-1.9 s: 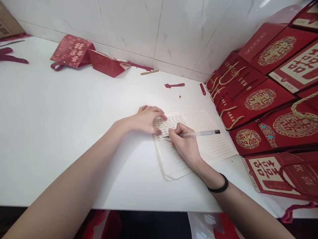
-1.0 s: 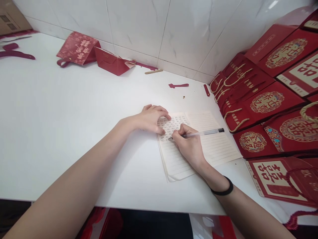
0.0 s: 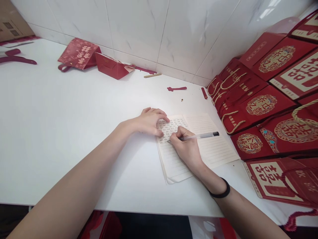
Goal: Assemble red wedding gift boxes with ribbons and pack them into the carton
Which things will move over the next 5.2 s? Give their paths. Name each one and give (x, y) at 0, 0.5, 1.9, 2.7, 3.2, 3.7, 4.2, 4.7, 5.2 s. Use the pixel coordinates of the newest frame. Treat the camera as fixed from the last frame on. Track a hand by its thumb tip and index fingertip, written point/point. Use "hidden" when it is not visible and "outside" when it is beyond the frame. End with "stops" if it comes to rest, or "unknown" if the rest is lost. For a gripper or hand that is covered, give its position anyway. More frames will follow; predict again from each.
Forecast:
clear pen with black cap: (194, 137) (194, 137) (194, 137) (223, 128) (204, 120) (209, 116) (204, 116) stops
left hand: (163, 136)/(168, 124) (163, 136)/(168, 124) (163, 136)/(168, 124) (158, 136)/(166, 125) stops
right hand: (174, 135)/(183, 141) (174, 135)/(183, 141) (174, 136)/(183, 141) (210, 111)/(202, 118) (205, 118)/(207, 105) (206, 114)/(200, 108) stops

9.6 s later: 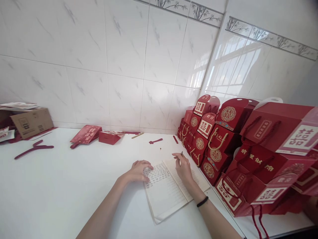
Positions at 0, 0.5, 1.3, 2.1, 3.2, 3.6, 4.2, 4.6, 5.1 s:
clear pen with black cap: (180, 159) (179, 159) (180, 159) (183, 160) (172, 155) (176, 153) stops
right hand: (177, 159)/(171, 156) (177, 158)/(172, 155) (179, 158)/(174, 155) (172, 164)/(174, 159) (170, 163)/(168, 158) stops

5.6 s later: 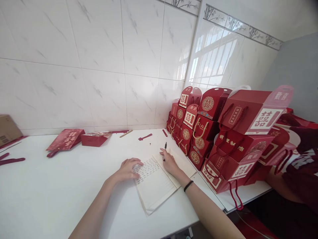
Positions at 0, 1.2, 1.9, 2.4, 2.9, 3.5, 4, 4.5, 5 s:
clear pen with black cap: (165, 151) (164, 146) (169, 141) (175, 149) (181, 150) (175, 150) (178, 148) (170, 154) (159, 146)
small red gift box with cartoon couple and gold ribbon: (94, 139) (94, 139) (94, 139) (94, 139) (94, 139) (100, 139) (103, 151) (117, 171) (117, 178)
left hand: (138, 177)/(143, 166) (219, 215)/(199, 189) outside/(215, 201) (123, 155)/(127, 155) (102, 149)/(98, 141) (98, 141)/(99, 139) (94, 161)/(94, 161) (106, 189)/(104, 178) outside/(228, 208)
right hand: (166, 161)/(160, 150) (160, 157)/(159, 148) (164, 153)/(161, 142) (167, 160)/(167, 150) (173, 154)/(169, 150) (170, 154)/(166, 154) (175, 155)/(171, 150) (163, 160)/(164, 156) (157, 153)/(153, 147)

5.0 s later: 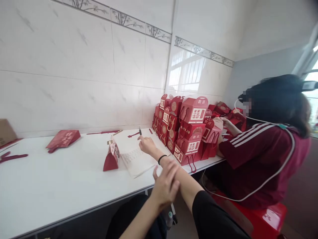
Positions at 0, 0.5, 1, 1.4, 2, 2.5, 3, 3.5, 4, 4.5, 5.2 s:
clear pen with black cap: (141, 134) (157, 150) (165, 153) (165, 153) (165, 153) (165, 153) (165, 153) (165, 153) (165, 153) (165, 153) hidden
small red gift box with cartoon couple and gold ribbon: (112, 157) (112, 157) (108, 167) (114, 179) (100, 183) (103, 183) (106, 185) (107, 188) (107, 186) (107, 187) (44, 186)
left hand: (175, 178)/(177, 163) (133, 145)/(132, 137) (105, 155)/(106, 154) (107, 167)/(110, 168) (88, 175)/(97, 164) (100, 171)/(89, 168) (99, 168)/(102, 166) (100, 170)/(105, 160) (100, 169)/(105, 161) (100, 169)/(105, 162) outside/(23, 202)
right hand: (141, 142)/(138, 138) (154, 150)/(155, 146) (156, 149)/(155, 151) (104, 161)/(104, 157) (101, 152)/(95, 156) (101, 156)/(91, 160) (107, 160)/(103, 165) (108, 169)/(103, 169) (108, 167)/(103, 169) (109, 166)/(104, 169) (110, 177)/(111, 175)

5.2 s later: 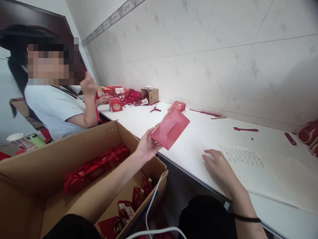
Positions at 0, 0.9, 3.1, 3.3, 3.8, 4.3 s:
clear pen with black cap: hidden hidden hidden outside (268, 139) (277, 145)
small red gift box with cartoon couple and gold ribbon: (170, 129) (138, 162) hidden hidden hidden hidden
open lined notebook: (271, 176) (271, 176) (271, 176) (270, 173) (260, 179) (259, 169)
left hand: (155, 127)/(162, 131) (122, 155)/(128, 156) (175, 137)/(174, 139) (222, 143)/(227, 145) (234, 151)/(237, 150) (235, 152)/(238, 151)
right hand: (205, 154)/(204, 152) (202, 157)/(204, 155) outside outside (277, 153)/(264, 144) (278, 145)/(266, 150)

